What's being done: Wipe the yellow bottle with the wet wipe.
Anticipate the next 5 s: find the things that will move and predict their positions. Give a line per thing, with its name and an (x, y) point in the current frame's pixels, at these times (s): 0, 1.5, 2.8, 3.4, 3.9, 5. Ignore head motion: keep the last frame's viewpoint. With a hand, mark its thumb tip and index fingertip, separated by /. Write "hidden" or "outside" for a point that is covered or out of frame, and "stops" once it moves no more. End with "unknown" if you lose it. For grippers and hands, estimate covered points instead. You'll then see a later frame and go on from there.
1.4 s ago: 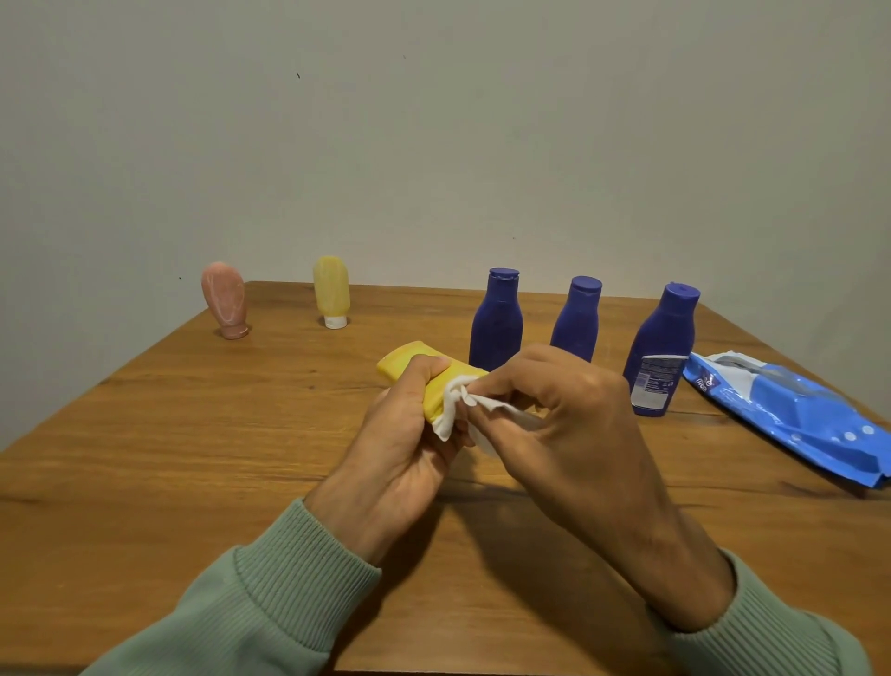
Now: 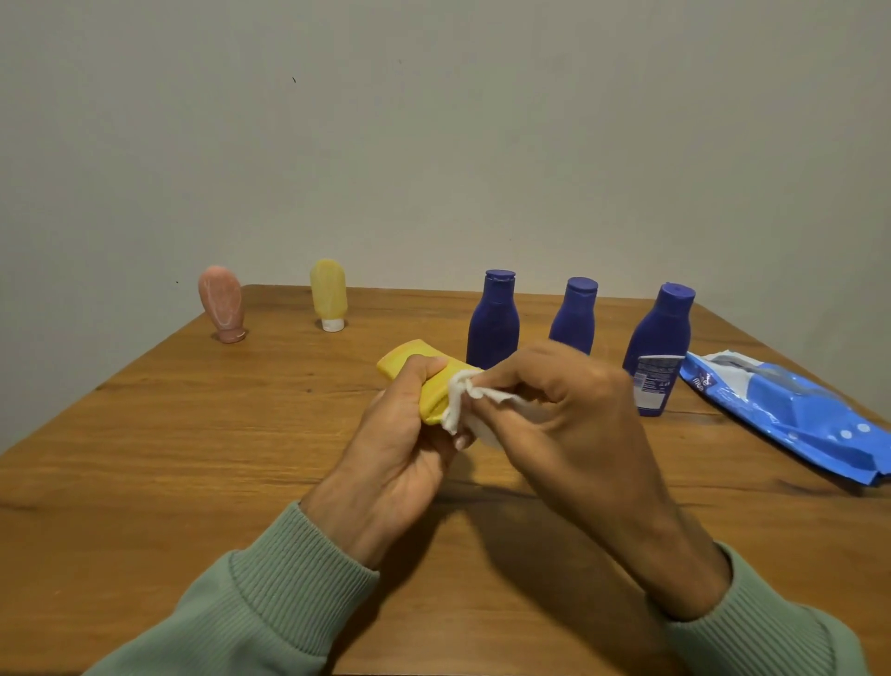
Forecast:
yellow flip-top bottle: (429, 376) (459, 363) (469, 393) (480, 390) (492, 388) (474, 401)
white wet wipe: (471, 397) (564, 339) (500, 358) (513, 346) (517, 341) (490, 358)
left hand: (456, 361)/(466, 369) (499, 371)/(468, 322) (471, 413)/(511, 378) (473, 423)/(521, 357) (491, 411)/(522, 357) (495, 411)/(513, 390)
right hand: (464, 401)/(469, 382) (549, 341)/(547, 315) (484, 360)/(488, 337) (507, 353)/(511, 323) (518, 348)/(505, 319) (496, 363)/(487, 337)

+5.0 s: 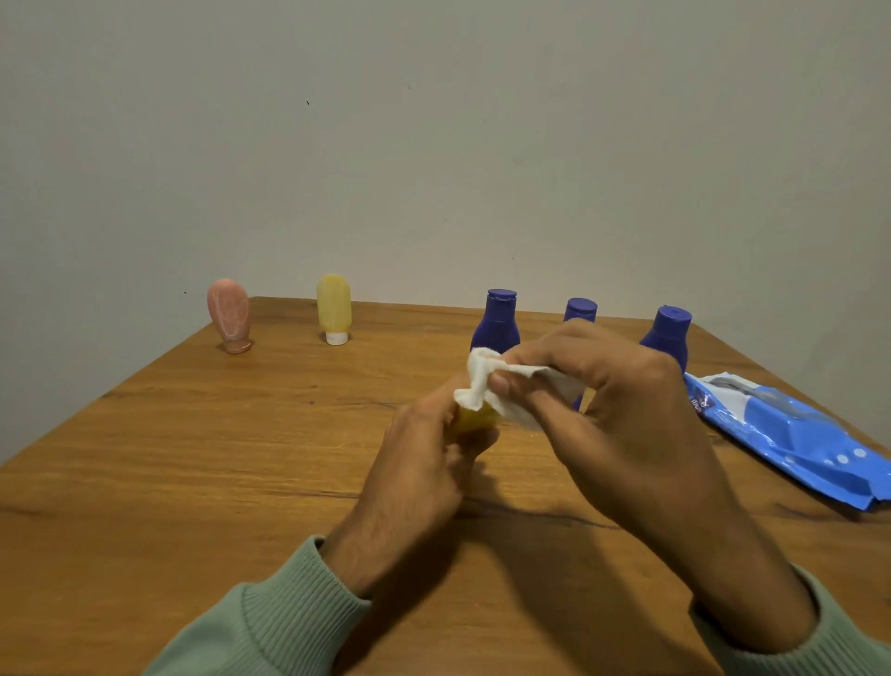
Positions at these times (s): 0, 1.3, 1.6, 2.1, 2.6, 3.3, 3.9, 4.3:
yellow flip-top bottle: (475, 417) (480, 401) (483, 418) (461, 404) (418, 364) (411, 349) stops
white wet wipe: (491, 376) (540, 363) (495, 361) (483, 386) (480, 396) (427, 402) stops
left hand: (495, 428)/(513, 407) (513, 426)/(504, 380) (513, 437)/(501, 376) (496, 417)/(482, 365) (456, 376)/(426, 318) (432, 362)/(419, 325) (433, 370)/(420, 329) (437, 373)/(416, 327)
right hand: (497, 381)/(489, 355) (532, 347)/(534, 332) (511, 369)/(504, 334) (487, 401)/(482, 372) (481, 404)/(478, 381) (429, 403)/(425, 387) (424, 406)/(418, 395) (424, 410)/(418, 395)

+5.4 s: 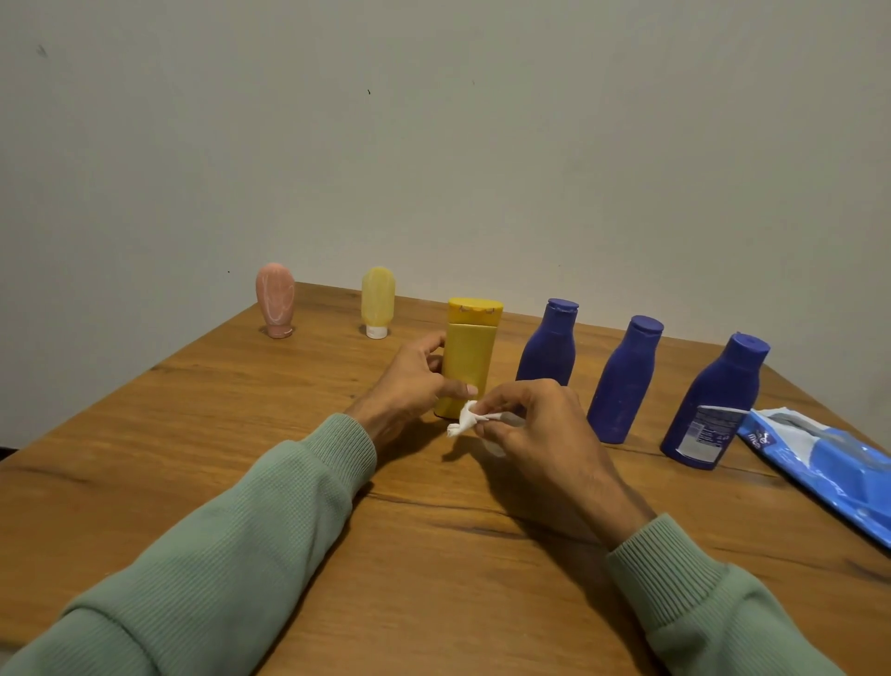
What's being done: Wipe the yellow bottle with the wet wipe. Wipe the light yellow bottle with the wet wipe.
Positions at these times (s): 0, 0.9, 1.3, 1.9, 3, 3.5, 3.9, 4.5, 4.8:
white wet wipe: (472, 417) (398, 403) (367, 362) (368, 337) (387, 330) (553, 341) (579, 368) (537, 418) (542, 418)
light yellow squeeze bottle with white cap: (377, 301) (377, 301) (377, 301) (377, 301) (367, 267) (496, 313) (529, 343) (540, 357) (547, 361)
left hand: (476, 390)/(470, 342) (395, 378)/(405, 335) (375, 347)/(363, 311) (374, 312)/(372, 291) (391, 321)/(348, 259) (525, 379)/(479, 304) (561, 436)/(528, 340) (559, 463)/(551, 380) (554, 468)/(561, 397)
right hand: (475, 418)/(468, 403) (404, 406)/(396, 389) (374, 360)/(366, 349) (369, 337)/(367, 326) (384, 323)/(381, 308) (545, 338)/(551, 317) (569, 367)/(577, 346) (553, 429)/(534, 399) (553, 435)/(538, 402)

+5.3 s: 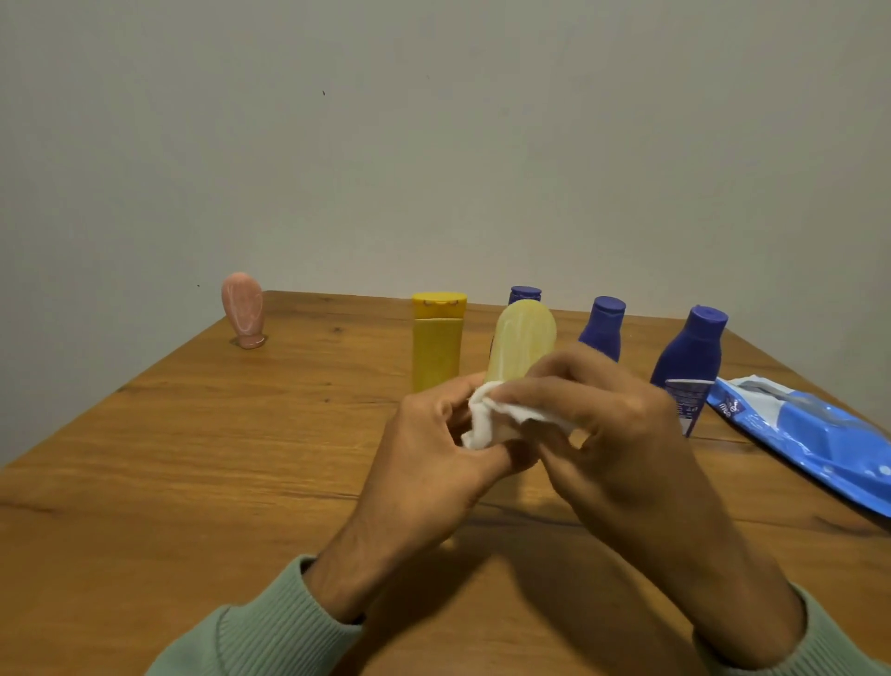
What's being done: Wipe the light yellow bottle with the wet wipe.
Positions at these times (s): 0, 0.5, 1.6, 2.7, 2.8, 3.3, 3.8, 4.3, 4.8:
white wet wipe: (493, 410) (510, 391) (532, 369) (532, 395) (547, 377) (553, 354) (519, 380) (498, 399) (561, 346)
light yellow squeeze bottle with white cap: (519, 355) (529, 405) (519, 378) (511, 379) (516, 383) (527, 407) (526, 415) (514, 423) (540, 411)
left hand: (539, 447)/(535, 393) (552, 465)/(546, 407) (546, 456)/(530, 400) (541, 458)/(521, 389) (541, 463)/(520, 387) (555, 490)/(528, 398) (551, 480)/(539, 411) (548, 472)/(538, 417) (562, 491)/(540, 405)
right hand: (515, 425)/(493, 390) (523, 403)/(512, 372) (546, 378)/(533, 346) (536, 399)/(528, 371) (544, 381)/(539, 351) (556, 363)/(555, 329) (535, 392)/(522, 357) (509, 419)/(492, 388) (571, 362)/(565, 323)

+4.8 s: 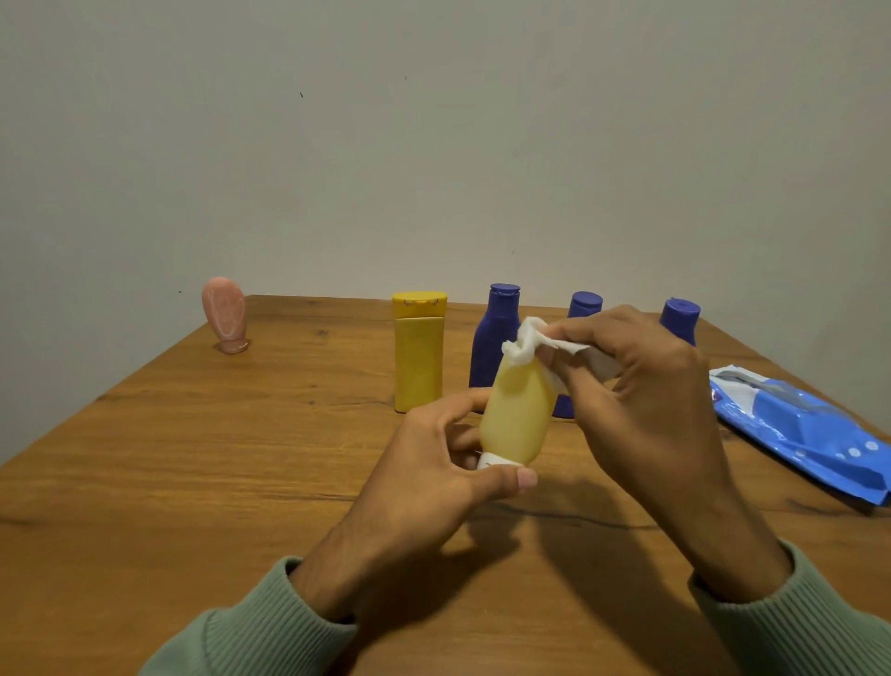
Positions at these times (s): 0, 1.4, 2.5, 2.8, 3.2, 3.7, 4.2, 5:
white wet wipe: (536, 340) (513, 371) (518, 380) (542, 344) (504, 367) (502, 377) (509, 380) (479, 414)
light yellow squeeze bottle with white cap: (518, 404) (491, 381) (497, 383) (518, 410) (515, 421) (513, 408) (499, 381) (504, 370)
left hand: (541, 481)/(519, 399) (522, 440)/(507, 386) (524, 461)/(510, 386) (541, 492)/(527, 405) (541, 484)/(521, 401) (530, 474)/(528, 408) (526, 452)/(513, 388) (515, 462)/(514, 402)
right hand: (547, 355)/(540, 318) (515, 376)/(508, 352) (518, 386)/(513, 364) (540, 347)/(541, 320) (519, 375)/(507, 345) (517, 385)/(504, 359) (515, 382)/(502, 359) (501, 415)/(478, 392)

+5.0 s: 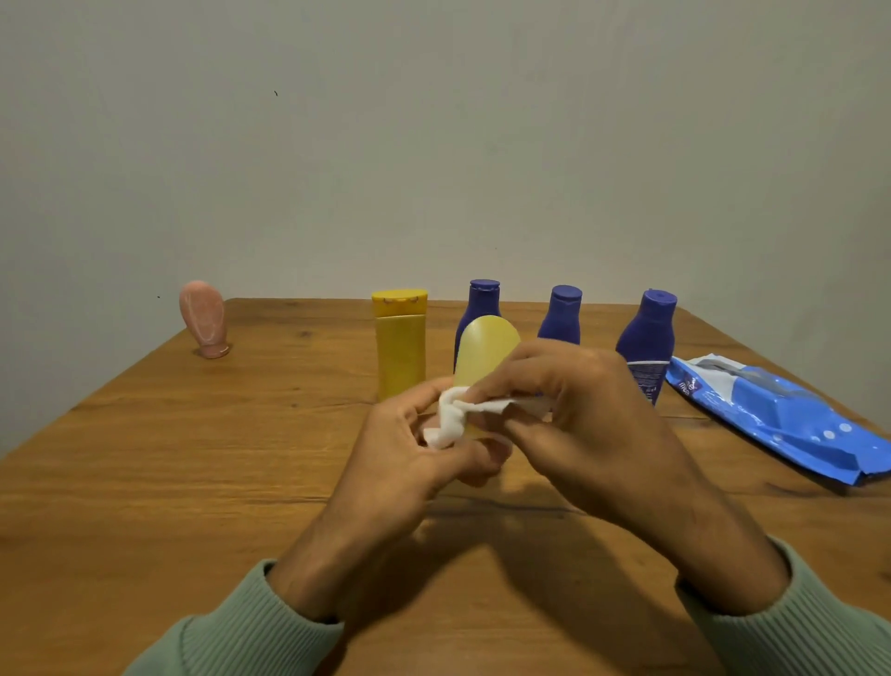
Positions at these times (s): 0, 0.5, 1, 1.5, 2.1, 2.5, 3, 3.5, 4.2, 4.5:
white wet wipe: (458, 410) (507, 349) (520, 335) (464, 403) (492, 369) (491, 389) (496, 359) (487, 356) (509, 337) (476, 387)
light yellow squeeze bottle with white cap: (483, 365) (489, 386) (499, 395) (474, 365) (463, 372) (465, 364) (481, 377) (492, 404) (482, 374) (448, 352)
left hand: (496, 457)/(494, 397) (513, 459)/(500, 388) (515, 474)/(507, 399) (497, 451)/(482, 387) (490, 432)/(475, 377) (491, 437)/(476, 373) (515, 454)/(487, 378) (527, 474)/(498, 387) (508, 451)/(487, 371) (473, 419)/(457, 355)
right hand: (480, 410)/(456, 388) (511, 350)/(504, 325) (523, 339)/(521, 314) (486, 402)/(460, 382) (494, 374)/(484, 347) (495, 394)/(484, 373) (503, 365)/(493, 338) (497, 363)/(490, 332) (517, 345)/(511, 314) (478, 393)/(468, 370)

